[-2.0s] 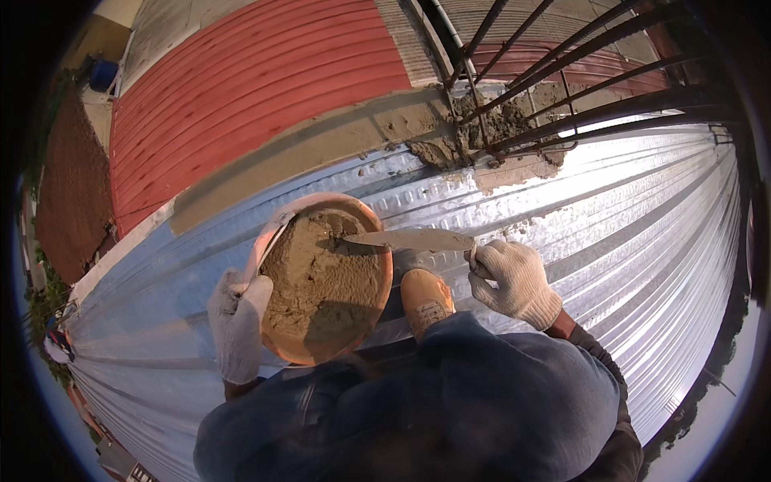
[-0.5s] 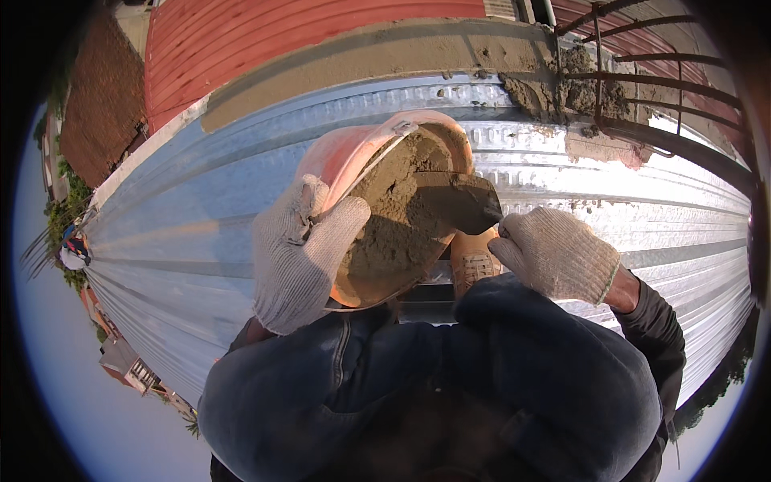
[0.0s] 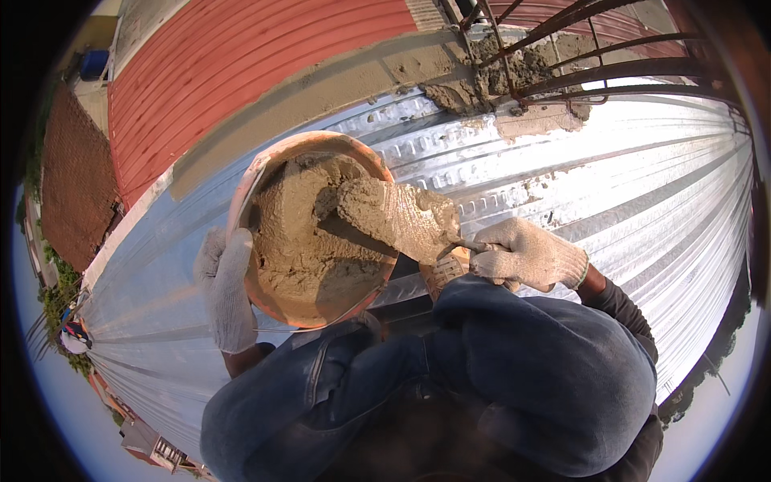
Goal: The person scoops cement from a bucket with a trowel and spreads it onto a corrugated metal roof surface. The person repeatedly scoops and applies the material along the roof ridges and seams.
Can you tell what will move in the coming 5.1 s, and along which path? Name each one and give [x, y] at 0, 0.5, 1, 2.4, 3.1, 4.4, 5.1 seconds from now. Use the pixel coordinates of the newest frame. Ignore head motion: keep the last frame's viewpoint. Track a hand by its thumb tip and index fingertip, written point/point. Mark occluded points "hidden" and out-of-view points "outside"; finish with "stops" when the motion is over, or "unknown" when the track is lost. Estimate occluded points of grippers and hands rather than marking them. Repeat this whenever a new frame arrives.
orange bucket of cement: [316, 230] [321, 229] [319, 229] [318, 227] [307, 232] [204, 301] [180, 313]
wooden-handled trowel: [424, 229] [479, 168] [484, 113] [462, 127] [546, 159] [366, 120] [130, 306]
left hand: [237, 232]/[240, 238] [244, 226]/[247, 235] [237, 231]/[239, 231] [235, 231]/[239, 233] [225, 245]/[232, 255] [200, 332]/[195, 332] [188, 335]/[185, 335]
right hand: [477, 255]/[480, 266] [517, 176]/[506, 206] [496, 137]/[483, 140] [468, 160]/[450, 173] [567, 183]/[576, 198] [395, 143]/[399, 157] [158, 320]/[151, 302]

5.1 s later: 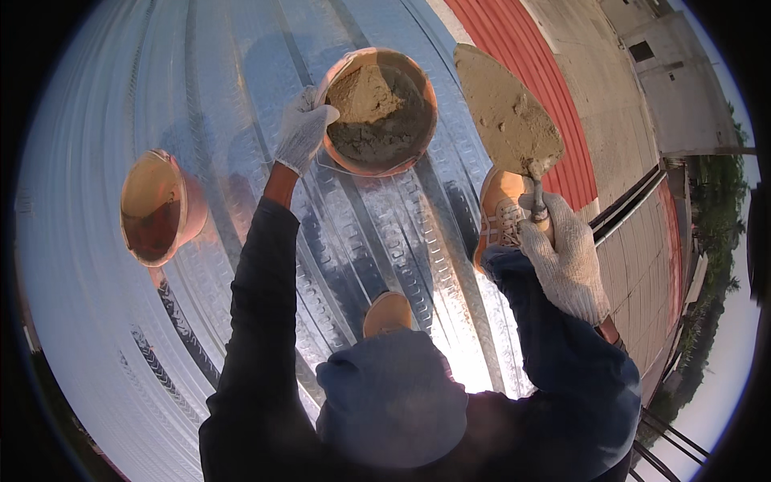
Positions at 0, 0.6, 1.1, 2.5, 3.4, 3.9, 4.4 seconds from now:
orange bucket of cement: [377, 112] [375, 119] [375, 113] [362, 109] [389, 104] [367, 118] [367, 118]
wooden-handled trowel: [524, 142] [398, 116] [392, 139] [510, 101] [397, 141] [420, 126] [500, 74]
left hand: [335, 110]/[331, 101] [354, 101]/[346, 107] [343, 87]/[333, 111] [340, 60]/[327, 78] [373, 65]/[358, 95] [322, 75]/[316, 91] [321, 73]/[319, 93]
right hand: [525, 226]/[530, 207] [420, 146]/[423, 134] [429, 147]/[438, 158] [512, 132]/[521, 139] [424, 157]/[436, 158] [453, 144]/[461, 159] [496, 102]/[502, 100]

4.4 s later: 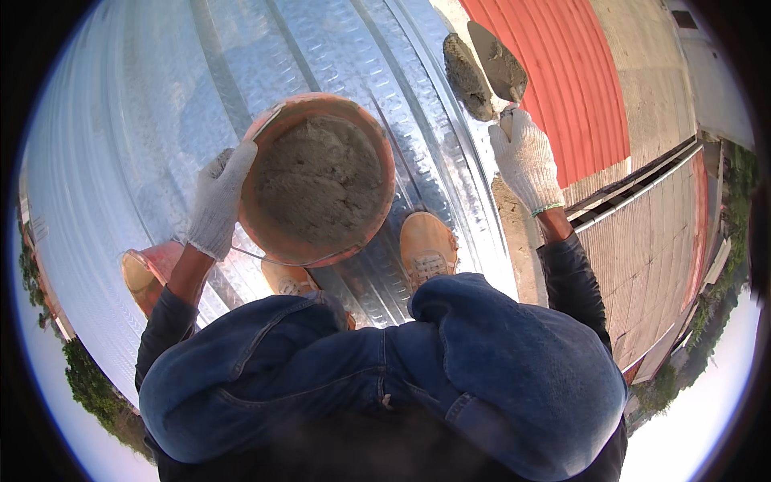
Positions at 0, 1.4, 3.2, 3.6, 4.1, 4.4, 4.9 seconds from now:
orange bucket of cement: [316, 180] [300, 188] [293, 194] [297, 192] [293, 190] [308, 192] [329, 197]
wooden-handled trowel: [507, 81] [511, 162] [507, 147] [482, 73] [514, 167] [528, 202] [377, 191]
left hand: [245, 146]/[257, 156] [221, 170]/[234, 167] [213, 179]/[225, 175] [214, 180]/[226, 176] [214, 174]/[229, 169] [226, 184]/[239, 182] [279, 177]/[277, 206]
right hand: [495, 128]/[507, 118] [530, 187]/[541, 196] [526, 173]/[540, 182] [505, 83]/[517, 90] [536, 183]/[547, 192] [538, 225]/[547, 230] [414, 214]/[435, 203]

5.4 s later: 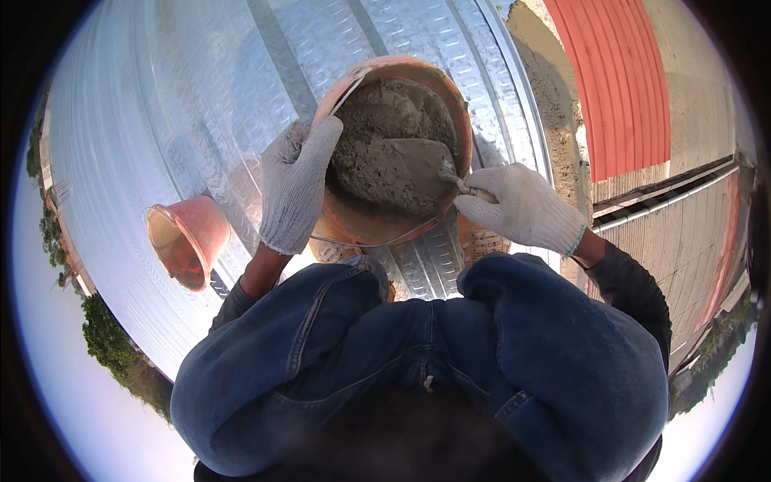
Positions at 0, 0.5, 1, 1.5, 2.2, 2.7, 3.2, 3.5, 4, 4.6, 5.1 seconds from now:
orange bucket of cement: [393, 151] [393, 147] [385, 149] [372, 146] [353, 148] [351, 149] stops
wooden-handled trowel: [430, 171] [435, 160] [429, 170] [592, 148] [565, 110] [570, 149] [569, 179] [565, 125] [545, 66] [574, 183] [572, 161]
left hand: [333, 123]/[329, 150] [329, 118]/[325, 147] [309, 119]/[312, 140] [283, 122]/[294, 134] [269, 131]/[283, 141] [267, 134]/[283, 141] [268, 134]/[283, 144] [264, 136]/[279, 136] stops
right hand: [464, 202]/[481, 203] [464, 205]/[476, 206] [467, 211]/[471, 212] [567, 177]/[577, 169] [545, 138]/[540, 153] [552, 181]/[545, 195] [556, 203]/[543, 212] [556, 150]/[538, 151] [534, 90]/[523, 105] [557, 214]/[544, 226] [558, 181]/[543, 182]

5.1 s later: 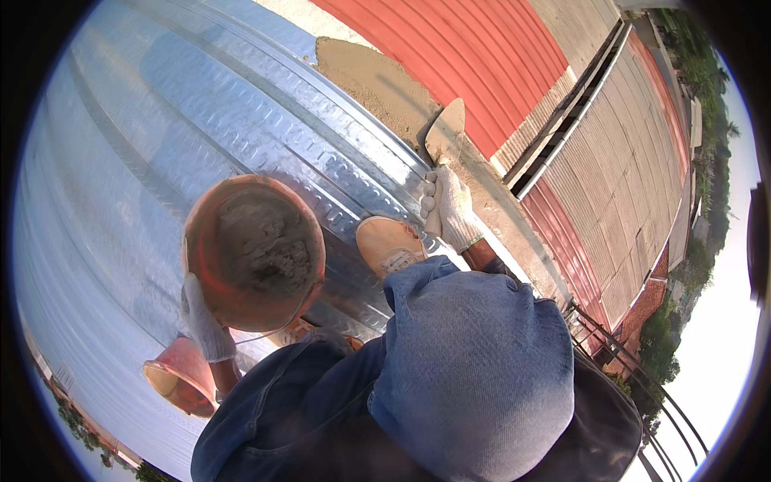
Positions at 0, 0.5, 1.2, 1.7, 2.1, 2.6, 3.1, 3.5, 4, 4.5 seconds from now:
orange bucket of cement: [254, 253] [254, 253] [253, 253] [253, 255] [250, 257] [250, 256] [251, 257] [255, 253] [276, 247] [272, 253]
wooden-handled trowel: [443, 142] [444, 130] [439, 140] [472, 180] [478, 176] [460, 155] [481, 122] [484, 148] [360, 189] [327, 202]
left hand: [188, 279]/[197, 270] [189, 279]/[198, 270] [188, 280]/[197, 270] [186, 282]/[195, 270] [187, 288]/[191, 277] [186, 284]/[194, 274] [186, 283]/[196, 274] [189, 282]/[199, 273] [224, 268]/[231, 287] [235, 267]/[240, 289]
right hand: [441, 168]/[429, 178] [444, 165]/[444, 184] [446, 184]/[452, 203] [477, 216]/[472, 230] [486, 222]/[494, 227] [473, 208]/[485, 209] [491, 167]/[498, 165] [491, 182]/[498, 175] [418, 216]/[425, 198] [367, 222]/[382, 211]

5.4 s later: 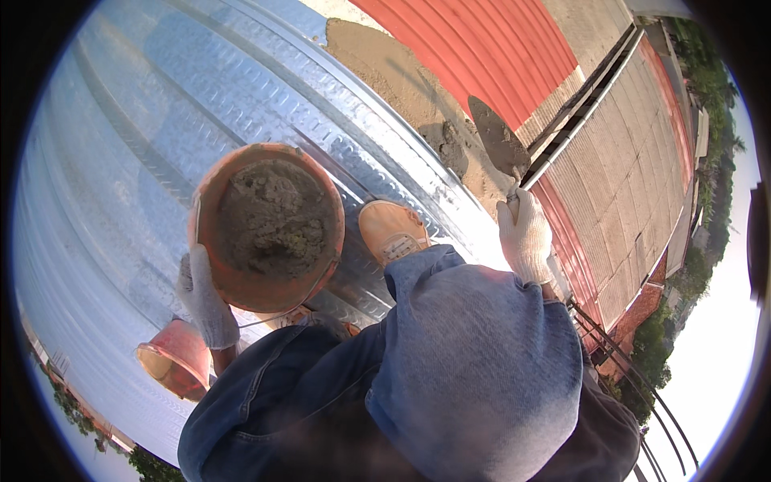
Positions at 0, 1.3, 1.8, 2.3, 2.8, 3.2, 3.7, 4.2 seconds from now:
orange bucket of cement: [266, 228] [256, 243] stops
wooden-handled trowel: [507, 153] [411, 91] [368, 68] [472, 157] [456, 141] [467, 154] [440, 133] [478, 164]
left hand: [194, 256]/[210, 256] [189, 272]/[202, 265] stops
right hand: [497, 202]/[506, 196] [401, 110]/[391, 120] [366, 91]/[369, 107] [464, 187]/[461, 200] [452, 183]/[461, 195] [459, 190]/[468, 200] [455, 168]/[465, 165] [495, 204]/[501, 203]

